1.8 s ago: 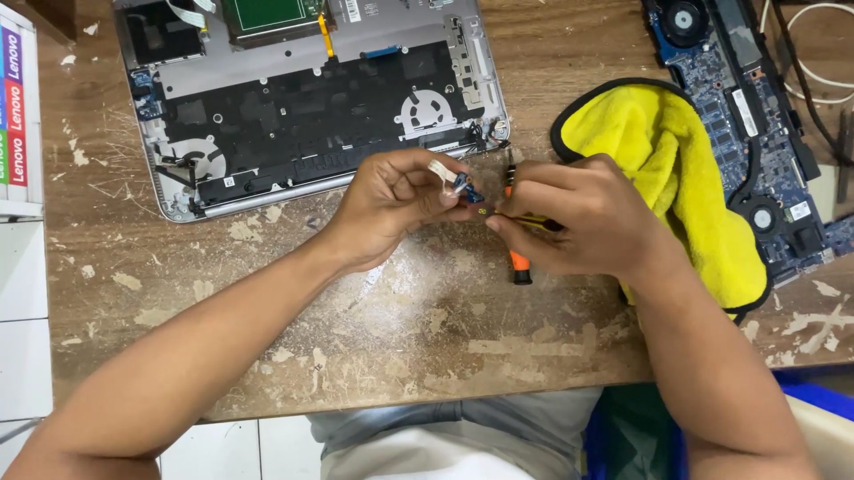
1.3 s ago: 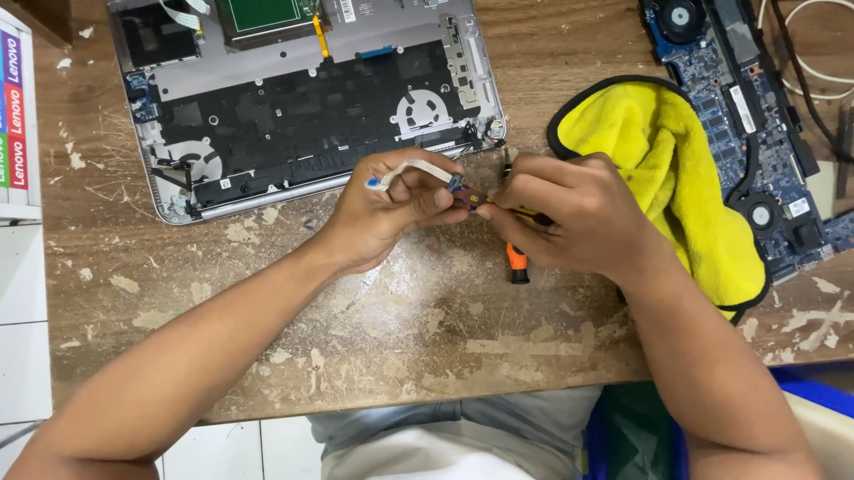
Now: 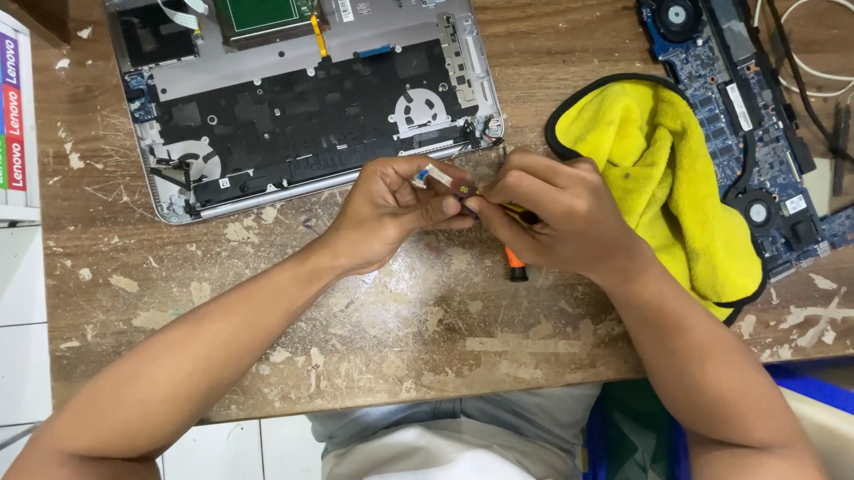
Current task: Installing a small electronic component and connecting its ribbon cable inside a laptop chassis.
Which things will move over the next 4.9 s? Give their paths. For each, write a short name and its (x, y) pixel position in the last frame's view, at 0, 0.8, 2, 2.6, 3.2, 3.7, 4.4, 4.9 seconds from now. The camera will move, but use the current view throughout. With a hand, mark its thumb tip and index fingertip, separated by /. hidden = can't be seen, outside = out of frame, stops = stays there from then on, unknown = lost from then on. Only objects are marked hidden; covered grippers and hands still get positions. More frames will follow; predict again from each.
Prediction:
small blue circuit board with white ribbon cable: (455, 188) (458, 195) (463, 189) (457, 183) (458, 205) (463, 215) (461, 199) (451, 188)
small yellow-handled brush: (520, 215) (528, 212) (533, 196) (532, 211) (538, 212) (533, 220) (536, 207) (541, 214)
left hand: (462, 202)/(473, 177) (456, 201)/(458, 184) (457, 202)/(463, 192) (452, 194)/(466, 169) (461, 213)/(473, 172) (459, 226)/(464, 153) (456, 212)/(459, 152) (449, 198)/(448, 141)
right hand: (473, 191)/(490, 210) (478, 193)/(490, 206) (485, 180)/(498, 189) (488, 195)/(503, 201) (485, 197)/(494, 205) (483, 208)/(497, 220) (490, 193)/(498, 203) (497, 205)/(513, 215)

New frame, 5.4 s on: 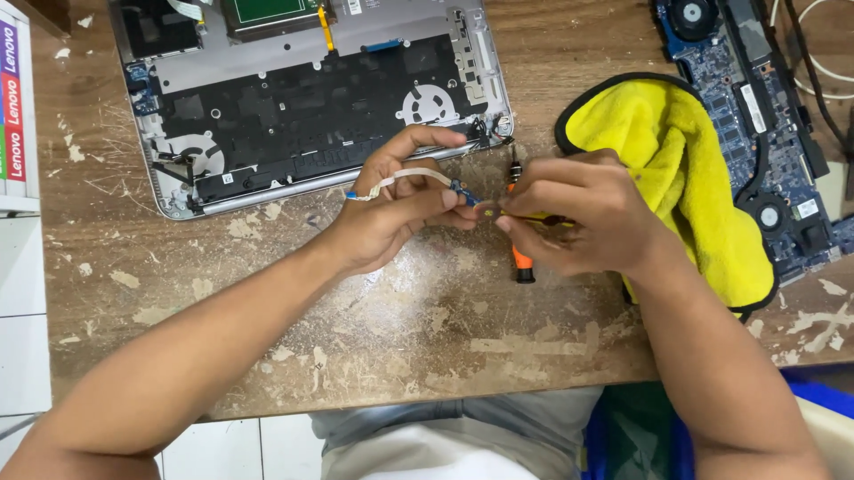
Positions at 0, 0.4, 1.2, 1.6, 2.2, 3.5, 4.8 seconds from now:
small blue circuit board with white ribbon cable: (455, 185) (457, 185) (468, 188) (473, 190) (469, 187) (459, 181) (450, 170)
small yellow-handled brush: (544, 220) (549, 208) (536, 209) (538, 215) (542, 201) (541, 205) (537, 214)
left hand: (454, 199)/(463, 142) (455, 196)/(460, 135) (473, 207)/(478, 171) (474, 215)/(482, 175) (477, 211)/(481, 171) (466, 197)/(455, 193) (454, 175)/(450, 177)
right hand: (501, 213)/(512, 221) (505, 194)/(518, 206) (492, 196)/(508, 207) (496, 196)/(512, 213) (499, 187)/(513, 195) (500, 191)/(510, 201) (492, 198)/(509, 209)

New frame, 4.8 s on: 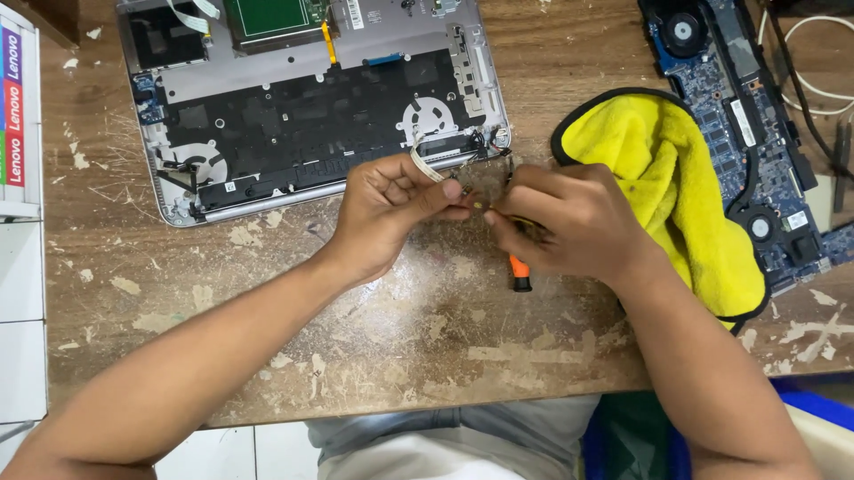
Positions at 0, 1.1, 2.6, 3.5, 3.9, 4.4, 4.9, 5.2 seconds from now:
small yellow-handled brush: (534, 224) (539, 206) (525, 219) stops
left hand: (453, 185)/(449, 187) (452, 187)/(449, 186) (453, 185)/(459, 187) (461, 197)/(455, 204) (458, 187)/(459, 189) (463, 199)/(461, 195) (460, 197)/(460, 196) (455, 189)/(460, 179)
right hand: (490, 208)/(506, 219) (499, 182)/(511, 199) (486, 200)/(497, 219) (480, 207)/(500, 231) (484, 204)/(504, 222) (495, 186)/(498, 200) (482, 200)/(497, 217) (489, 189)/(499, 202)

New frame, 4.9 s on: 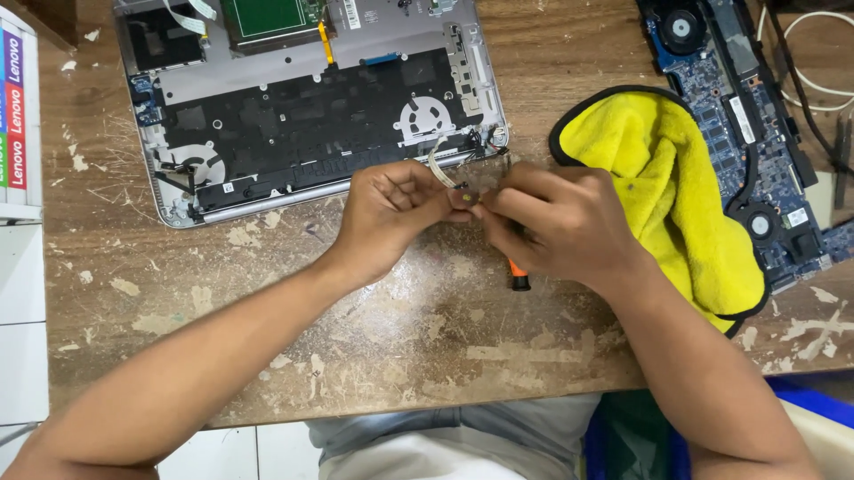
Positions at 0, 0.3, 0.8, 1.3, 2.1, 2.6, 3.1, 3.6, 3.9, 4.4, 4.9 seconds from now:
small yellow-handled brush: (523, 217) (527, 215) (542, 180) (534, 184) (546, 189) (547, 189) (549, 188) (546, 195) (544, 187) (549, 192) (545, 201)
left hand: (457, 197)/(457, 195) (452, 189)/(458, 179) (448, 191)/(440, 194) (454, 204)/(450, 211) (457, 198)/(458, 196) (450, 192)/(454, 192) (448, 187)/(452, 184) (447, 184)/(453, 180) (447, 182)/(453, 181) (443, 177)/(450, 176) (450, 183)/(460, 180)
right hand: (480, 199)/(495, 216) (487, 189)/(497, 201) (495, 185)/(491, 191) (470, 205)/(479, 206) (480, 219)/(503, 213) (485, 218)/(508, 210) (492, 204)/(518, 200) (489, 199)/(505, 203) (491, 190)/(502, 195) (497, 199)/(513, 205) (486, 212)/(506, 214)

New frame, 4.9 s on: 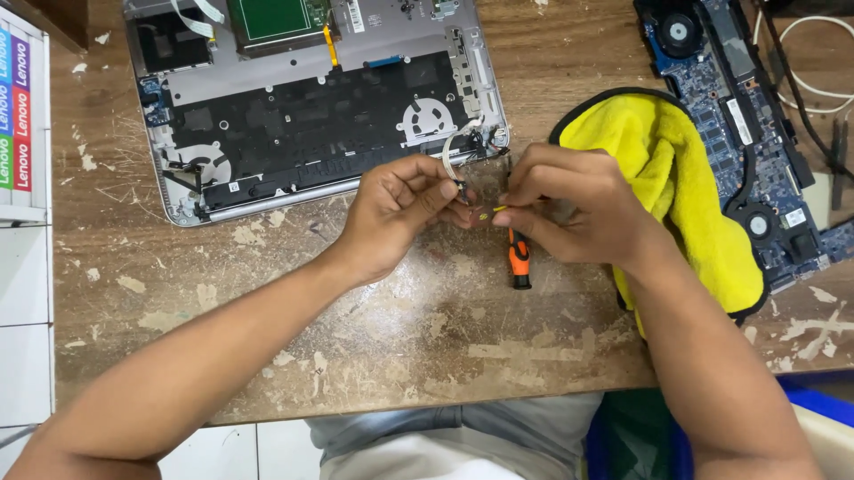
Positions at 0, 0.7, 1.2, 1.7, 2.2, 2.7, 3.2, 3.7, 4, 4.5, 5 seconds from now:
small blue circuit board with white ribbon cable: (458, 184) (466, 187) (467, 190) (462, 187) (464, 192) (468, 199) (465, 193) (474, 188) (472, 196) (466, 193) (464, 190)
small yellow-handled brush: (546, 199) (541, 190) (546, 178) (537, 191) (539, 193) (535, 207) (530, 206) (533, 201) (533, 202) (533, 188) (538, 196)
left hand: (452, 181)/(461, 179) (459, 188)/(465, 187) (459, 190)/(465, 188) (455, 186)/(462, 184) (460, 191)/(468, 188) (461, 198)/(469, 192) (461, 193)/(470, 185) (458, 184)/(481, 175) (467, 193)/(483, 184) (464, 198)/(476, 180) (460, 196)/(471, 180)
right hand: (487, 210)/(507, 211) (487, 188)/(501, 195) (495, 175)/(510, 184) (481, 192)/(489, 197) (487, 195)/(497, 203) (481, 205)/(491, 214) (474, 205)/(485, 212) (477, 197)/(488, 199) (479, 199)/(491, 207) (486, 187)/(492, 190) (483, 196)/(491, 200)

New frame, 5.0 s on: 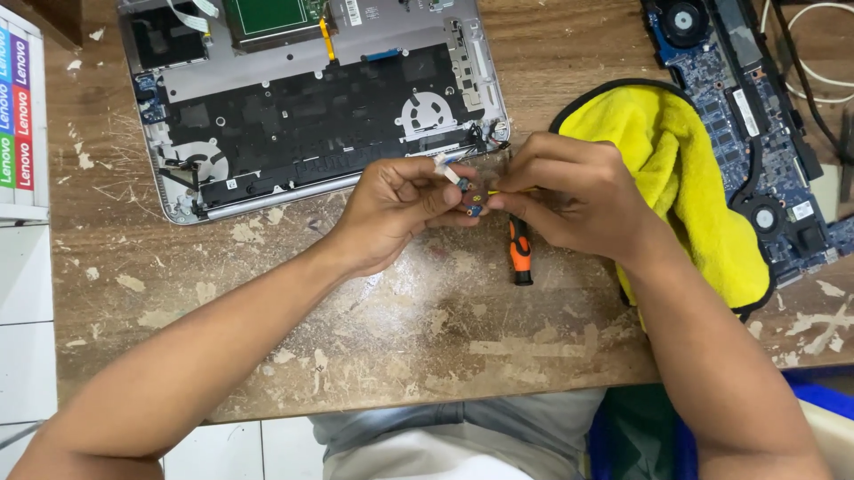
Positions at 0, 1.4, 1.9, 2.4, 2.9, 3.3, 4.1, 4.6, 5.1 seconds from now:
small yellow-handled brush: (538, 191) (557, 174) (547, 188) (551, 169) (548, 197) (537, 201) (534, 200) (548, 194) (533, 211)
left hand: (459, 192)/(470, 175) (465, 196)/(459, 164) (466, 196)/(459, 174) (460, 195)/(453, 176) (457, 191)/(452, 175) (461, 193)/(457, 172) (475, 211)/(472, 176) stops
right hand: (482, 192)/(490, 195) (506, 174)/(526, 180) (495, 192)/(510, 196) (505, 162)/(522, 173) (497, 188)/(512, 200) (494, 189)/(508, 203) (486, 190)/(503, 199) (505, 180)/(518, 191) (497, 198)/(506, 207)

